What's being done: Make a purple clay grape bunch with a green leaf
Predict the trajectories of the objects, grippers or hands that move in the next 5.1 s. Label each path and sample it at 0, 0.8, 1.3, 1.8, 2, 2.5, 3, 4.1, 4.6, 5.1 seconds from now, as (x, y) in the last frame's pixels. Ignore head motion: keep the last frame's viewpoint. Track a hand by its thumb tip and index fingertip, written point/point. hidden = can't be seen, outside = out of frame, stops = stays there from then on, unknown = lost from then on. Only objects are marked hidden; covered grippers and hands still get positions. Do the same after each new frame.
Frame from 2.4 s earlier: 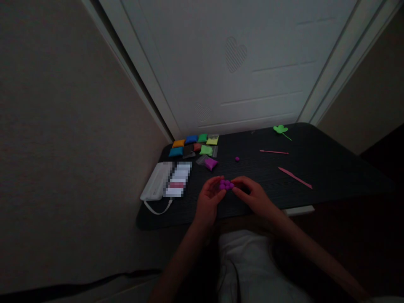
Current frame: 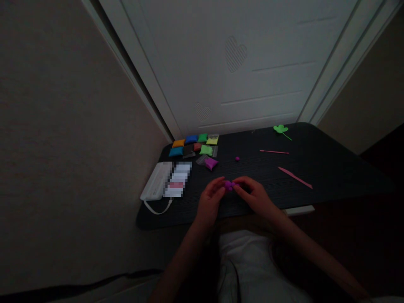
purple clay grape bunch: (228, 185) (226, 185) (216, 183) (212, 187) (207, 190) (210, 188) (213, 190) (216, 191) stops
small purple clay ball: hidden hidden (233, 186) (233, 186) (233, 186) (233, 186) (233, 185) (219, 197) (222, 194) (223, 194)
left hand: (225, 189)/(224, 180) (220, 185)/(219, 178) (209, 181)/(209, 180) (205, 179)/(209, 182) (202, 180)/(208, 181) (196, 179)/(212, 171) (197, 180)/(215, 170) (210, 181)/(221, 174) (213, 183)/(220, 176) (213, 183)/(222, 177)
right hand: (235, 187)/(232, 184) (238, 186)/(234, 178) (242, 180)/(238, 177) (241, 182)/(237, 180) (240, 182)/(236, 180) (241, 182)/(236, 181) (234, 189)/(231, 184) (223, 202)/(219, 198) (226, 198)/(222, 192) (226, 198)/(222, 192)

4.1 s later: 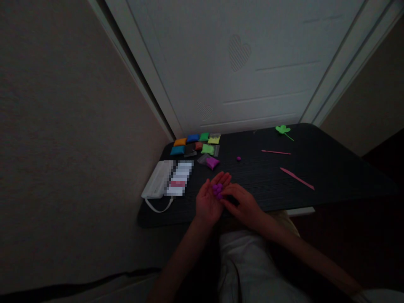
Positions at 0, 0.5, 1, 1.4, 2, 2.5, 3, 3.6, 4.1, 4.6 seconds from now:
purple clay grape bunch: (217, 190) (218, 192) (218, 192) (220, 191) (223, 185) (223, 185) (222, 187) (227, 184) (234, 190) (234, 192)
small purple clay ball: (220, 196) (223, 194) (224, 193) (225, 192) (229, 186) (235, 181) (231, 184) (247, 178) stops
left hand: (211, 180)/(222, 173) (214, 183)/(221, 175) (214, 183)/(224, 176) (215, 185)/(222, 175) (218, 181)/(220, 177) (219, 182)/(218, 180) (216, 182)/(216, 181) (221, 183)/(220, 178) (230, 183)/(230, 181) (231, 185)/(230, 183)
right hand: (224, 202)/(220, 198) (227, 198)/(223, 192) (227, 197)/(223, 192) (228, 196)/(224, 189) (232, 189)/(231, 184) (236, 185)/(237, 180) (233, 186)/(232, 183) (248, 181)/(245, 175) (250, 181)/(245, 174) (233, 200)/(230, 184)

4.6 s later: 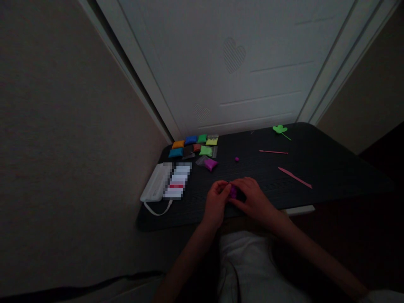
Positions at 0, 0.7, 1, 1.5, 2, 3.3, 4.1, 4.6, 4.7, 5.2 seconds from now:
purple clay grape bunch: (232, 193) (232, 190) (228, 184) (236, 181) stops
small purple clay ball: (245, 179) (245, 180) (244, 180) (248, 175) (245, 162) (249, 158) hidden hidden hidden hidden
light green clay packet: (207, 151) (207, 151) (207, 151) (207, 151) (207, 151) (211, 149) (218, 154) (222, 158) (223, 159) (220, 151)
left hand: (229, 186)/(228, 184) (233, 189)/(228, 180) (232, 189)/(228, 180) (238, 181)/(237, 177) (229, 172)/(227, 167) (217, 151)/(217, 145) (219, 159)/(221, 144) (223, 165)/(225, 148) (224, 165)/(226, 149) (225, 160)/(224, 159)
right hand: (232, 201)/(228, 185) (233, 198)/(230, 182) (251, 184)/(249, 172) (249, 176)/(244, 173) (245, 164)/(244, 162) (248, 160)/(246, 155) (226, 155)/(223, 157) (229, 160)/(226, 161) stops

